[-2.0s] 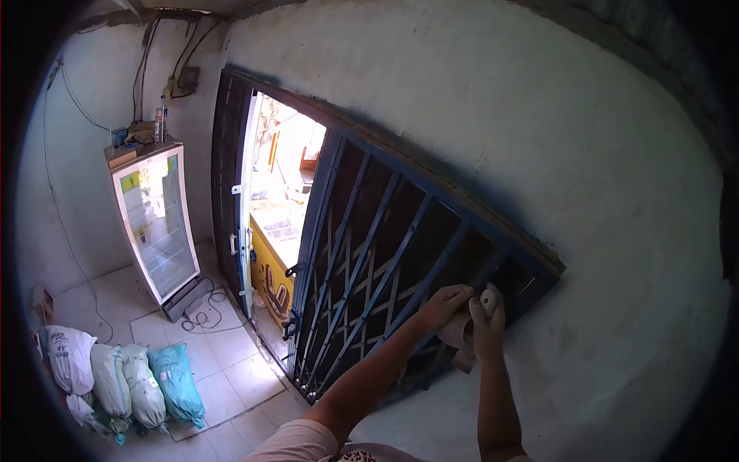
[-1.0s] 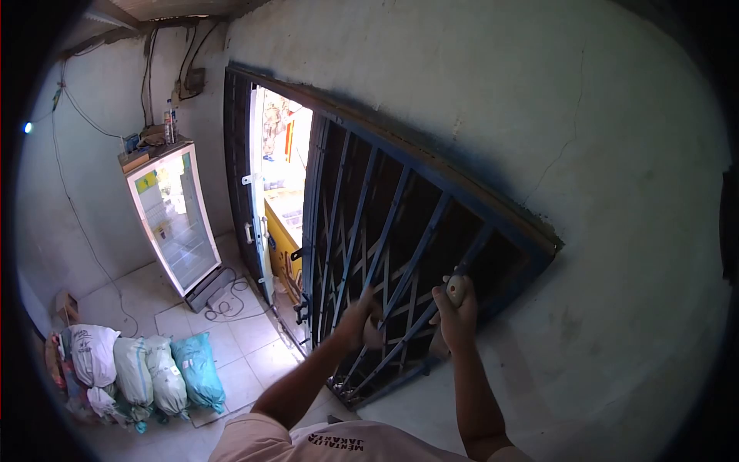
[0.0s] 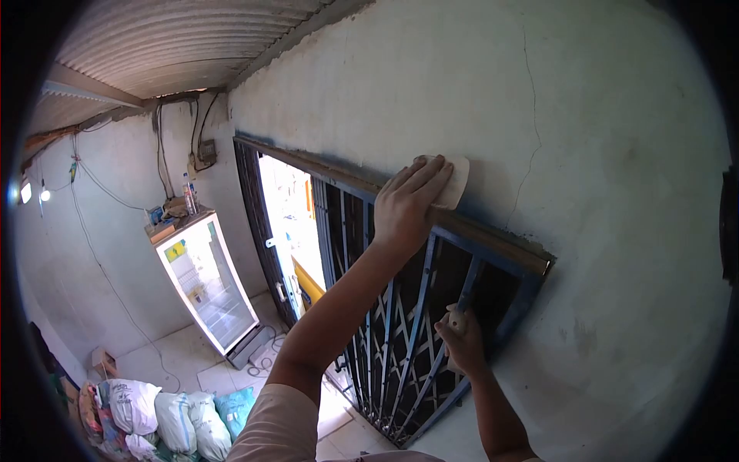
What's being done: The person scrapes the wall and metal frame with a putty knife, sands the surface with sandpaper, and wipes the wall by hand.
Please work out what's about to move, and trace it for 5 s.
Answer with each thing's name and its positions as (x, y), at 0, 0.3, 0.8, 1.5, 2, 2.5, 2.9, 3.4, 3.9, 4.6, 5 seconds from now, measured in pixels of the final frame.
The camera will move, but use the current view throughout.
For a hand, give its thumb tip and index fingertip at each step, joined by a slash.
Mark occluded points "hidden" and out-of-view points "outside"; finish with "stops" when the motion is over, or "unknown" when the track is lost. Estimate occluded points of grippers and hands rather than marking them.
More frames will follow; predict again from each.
putty knife with pale handle: (457, 322) (455, 323) (455, 327) (455, 326) (455, 326) (457, 326) (456, 326) (458, 327) (457, 327) (455, 325) (471, 367)
piece of sandpaper: (448, 181) (459, 178) (403, 91) (399, 27) (541, 27) (520, 80) (364, 322) (353, 411) (368, 409) (404, 358) (413, 349)
left hand: (434, 193)/(447, 164) (458, 202)/(452, 166) (405, 109)/(391, 92) (415, 34)/(401, 29) (555, 55)/(540, 22) (510, 110)/(514, 78) (361, 325)/(365, 315) (353, 405)/(360, 399) (366, 404)/(372, 400) (407, 335)/(411, 329) (418, 323)/(416, 305)
right hand: (439, 327)/(448, 312) (438, 327)/(449, 310) (437, 330)/(449, 313) (437, 329)/(449, 313) (438, 328)/(448, 314) (438, 327)/(447, 314) (435, 325)/(446, 312) (437, 327)/(447, 312) (437, 328)/(447, 309) (440, 330)/(451, 311) (453, 371)/(463, 350)

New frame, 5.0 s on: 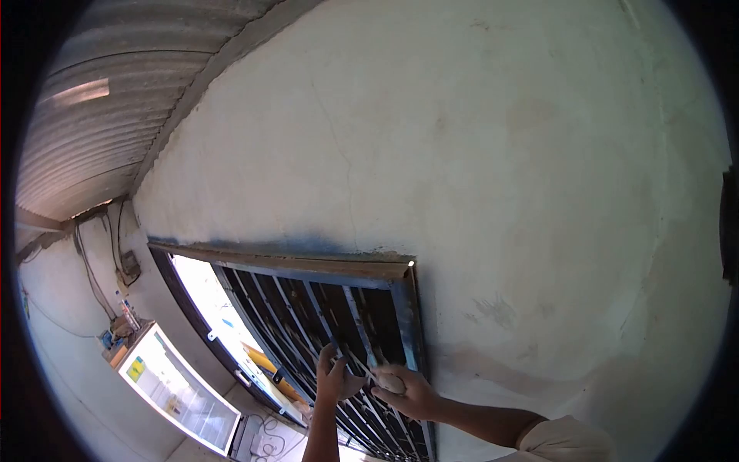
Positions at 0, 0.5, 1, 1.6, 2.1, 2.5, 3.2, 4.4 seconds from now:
putty knife with pale handle: (391, 382) (594, 319) (584, 315) (624, 74) (540, 4) outside outside outside
left hand: (343, 360)/(335, 345) (349, 349)/(341, 352) (349, 349)/(343, 354) stops
right hand: (376, 391)/(377, 370) (582, 357)/(608, 327) (549, 302)/(566, 301) (619, 24)/(622, 69) outside outside outside outside

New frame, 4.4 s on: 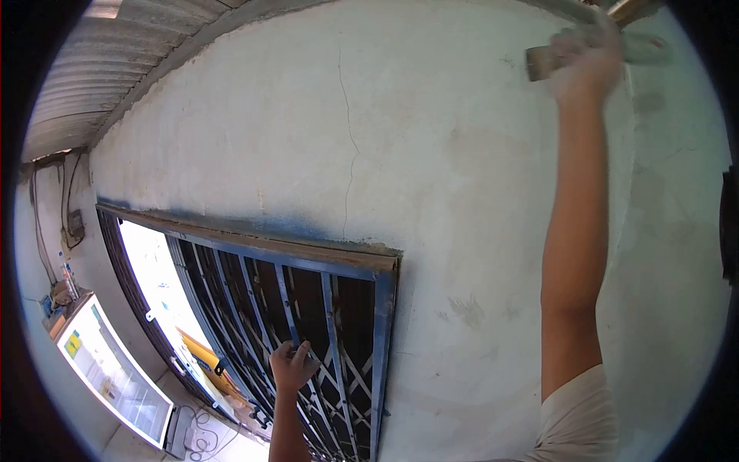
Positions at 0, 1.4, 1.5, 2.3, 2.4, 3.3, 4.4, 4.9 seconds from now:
putty knife with pale handle: (593, 53) (350, 346) (350, 343) (347, 340) (347, 341) (338, 349) (350, 330) (345, 321)
piece of sandpaper: (309, 368) (325, 460) (323, 456) (357, 54) (360, 64) (356, 112) (295, 249) (323, 186)
left hand: (309, 347)/(305, 352) (304, 443)/(317, 448) (306, 441)/(318, 447) (349, 65)/(363, 49) (355, 76)/(365, 59) (365, 132)/(355, 101) (303, 259)/(303, 229) (346, 221)/(360, 187)
right hand: (595, 15)/(593, 38) (334, 347)/(337, 336) (332, 344)/(335, 337) (337, 345)/(339, 332) (338, 344)/(340, 332) (335, 353)/(337, 331) (331, 333)/(330, 318) (326, 326)/(322, 319)

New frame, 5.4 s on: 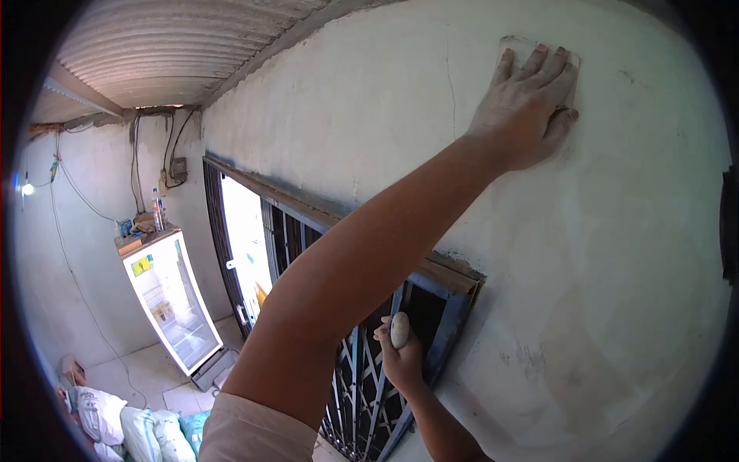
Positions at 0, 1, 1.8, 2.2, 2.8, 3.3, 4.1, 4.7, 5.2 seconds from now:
piece of sandpaper: (538, 67) hidden hidden (288, 100) (357, 31) (668, 54) outside outside (658, 64)
left hand: (573, 111)/(574, 63) (426, 17)/(420, 2) (319, 56)/(317, 56) (291, 101)/(288, 99) (386, 18)/(369, 17) unknown

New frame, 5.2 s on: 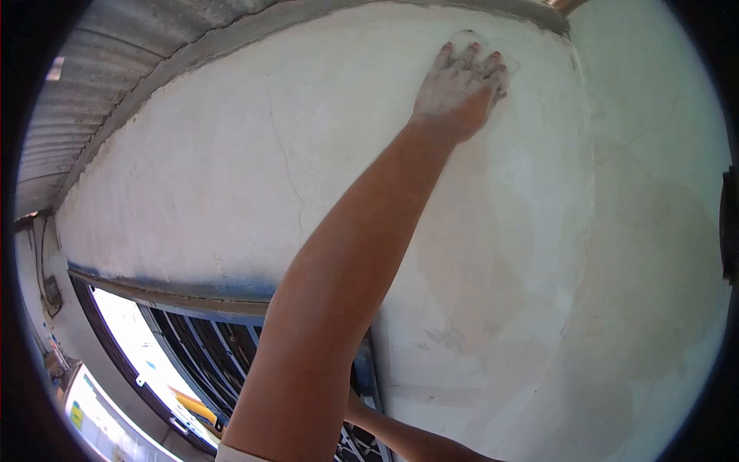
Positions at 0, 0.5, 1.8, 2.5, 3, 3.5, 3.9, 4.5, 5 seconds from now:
piece of sandpaper: (480, 58) (199, 95) (149, 174) (477, 162) (137, 231) (479, 84) (211, 87) (526, 99) (152, 171)
left hand: (500, 94)/(501, 65) (219, 94)/(214, 78) (162, 171)/(158, 159) (484, 208)/(496, 175) (141, 220)/(136, 215) (497, 114)/(505, 86) (220, 99)/(228, 76) (530, 129)/(529, 108) (170, 175)/(159, 156)
right hand: (309, 386)/(307, 368) (304, 380)/(304, 373) (301, 381)/(302, 374) (308, 390)/(307, 378) (302, 380)/(306, 375) (297, 372)/(307, 365) (300, 379)/(310, 377) (301, 378)/(309, 371) (305, 382)/(310, 376)

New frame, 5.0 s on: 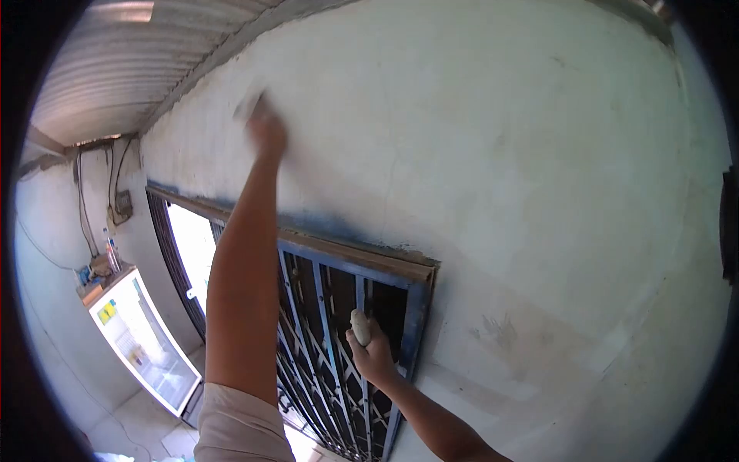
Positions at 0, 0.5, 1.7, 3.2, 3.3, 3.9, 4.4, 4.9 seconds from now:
putty knife with pale handle: (360, 328) (360, 329) (363, 332) (367, 333) (372, 334) (378, 329) (376, 337) (367, 419)
piece of sandpaper: (252, 104) (612, 84) (576, 197) (333, 429) (331, 433) (341, 449) (344, 439) (365, 455)
left hand: (270, 109)/(261, 92) (600, 114)/(621, 105) (545, 230)/(575, 215) (327, 405)/(337, 410) (327, 403)/(337, 411) (352, 424)/(364, 432) (348, 415)/(356, 412) (378, 434)/(371, 408)
right hand: (349, 331)/(357, 327) (351, 333)/(356, 327) (350, 338)/(354, 325) (348, 338)/(346, 327) (351, 336)/(350, 325) (355, 332)/(354, 326) (354, 340)/(358, 321) (354, 423)/(348, 401)

